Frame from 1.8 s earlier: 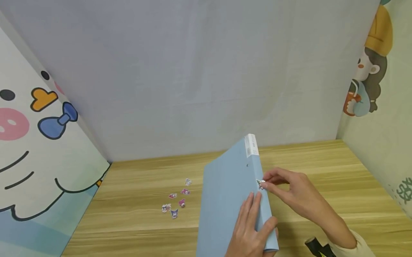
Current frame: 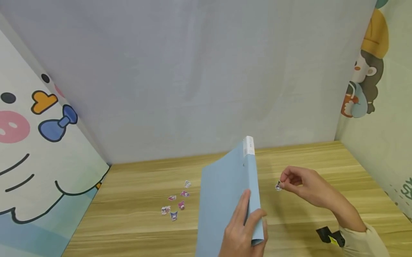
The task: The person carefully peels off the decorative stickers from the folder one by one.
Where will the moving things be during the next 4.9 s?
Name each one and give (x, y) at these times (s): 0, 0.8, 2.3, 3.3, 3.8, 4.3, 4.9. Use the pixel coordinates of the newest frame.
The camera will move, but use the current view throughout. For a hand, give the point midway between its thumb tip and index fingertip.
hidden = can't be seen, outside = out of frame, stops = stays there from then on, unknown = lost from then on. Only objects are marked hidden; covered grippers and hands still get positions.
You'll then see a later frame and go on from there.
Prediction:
light blue folder: (229, 200) (228, 182) (225, 186) (231, 184) (241, 177) (253, 178) (252, 190)
black and white cartoon sticker: (279, 186) (288, 195) (310, 209) stops
left hand: (257, 210) (226, 196) (193, 182) (191, 185) (200, 176) (202, 169) (208, 180)
right hand: (274, 181) (281, 191) (290, 196) (257, 187) (269, 173) (278, 160) (273, 164)

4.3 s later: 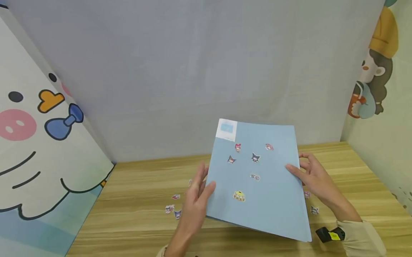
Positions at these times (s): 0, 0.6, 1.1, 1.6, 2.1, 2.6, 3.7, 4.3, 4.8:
light blue folder: (257, 178) (256, 191) (252, 203) (252, 209) stops
small pale pink and white sticker: (255, 176) (255, 176) (255, 176) (255, 176) (255, 176) (255, 176) (255, 176) (255, 192) (255, 203)
left hand: (207, 169) (213, 179) (212, 192) (213, 198) (213, 199) (219, 196) (225, 200) stops
right hand: (283, 161) (278, 164) (270, 177) (270, 187) (269, 185) (263, 187) (242, 207) (242, 208) (250, 197)

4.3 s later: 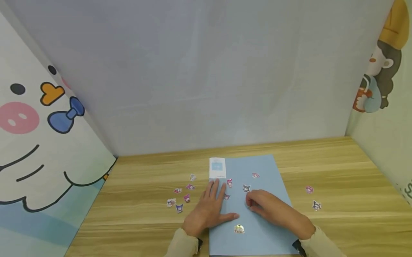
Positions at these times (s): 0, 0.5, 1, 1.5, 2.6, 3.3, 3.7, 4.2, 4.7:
small pale pink and white sticker: (256, 200) (258, 197) (271, 191) (287, 182) (294, 182) hidden hidden (294, 182) (294, 182)
right hand: (244, 202) (252, 191) (264, 185) (279, 178) (286, 179) (277, 179) (265, 185) (248, 199) (237, 217)

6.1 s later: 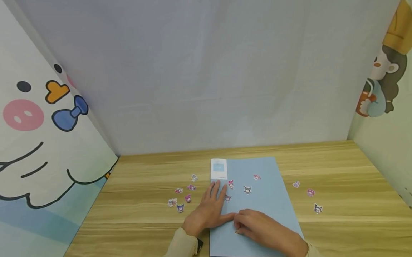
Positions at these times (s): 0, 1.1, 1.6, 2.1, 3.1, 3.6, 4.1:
yellow cartoon sticker: (239, 231) (264, 208) (279, 200) (293, 193) (321, 191) stops
right hand: (231, 225) (255, 202) (269, 193) (282, 187) (311, 182) unknown

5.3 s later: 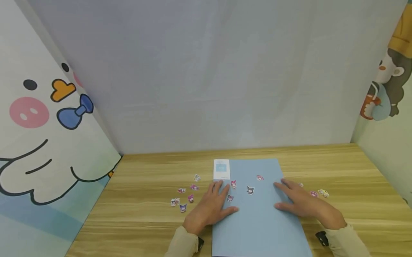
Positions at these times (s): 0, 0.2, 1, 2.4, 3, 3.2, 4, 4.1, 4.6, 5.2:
purple cartoon sticker: (230, 198) (230, 198) (231, 198) (209, 206) (200, 212) (200, 213) hidden hidden hidden hidden
left hand: (229, 192) (228, 191) (227, 192) (207, 199) (200, 207) (198, 208) (209, 195) (212, 194) (223, 193) (227, 190)

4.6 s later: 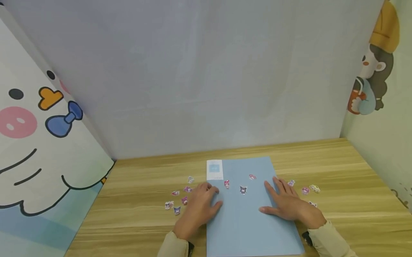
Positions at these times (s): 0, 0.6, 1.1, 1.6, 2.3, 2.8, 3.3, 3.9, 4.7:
pink bunny sticker: (227, 184) (227, 184) (227, 185) (227, 184) (227, 184) (227, 183) (227, 186) (228, 187) (216, 186)
left hand: (216, 193) (221, 190) (222, 184) (224, 182) (225, 181) (225, 178) (224, 179) (223, 178) (211, 180)

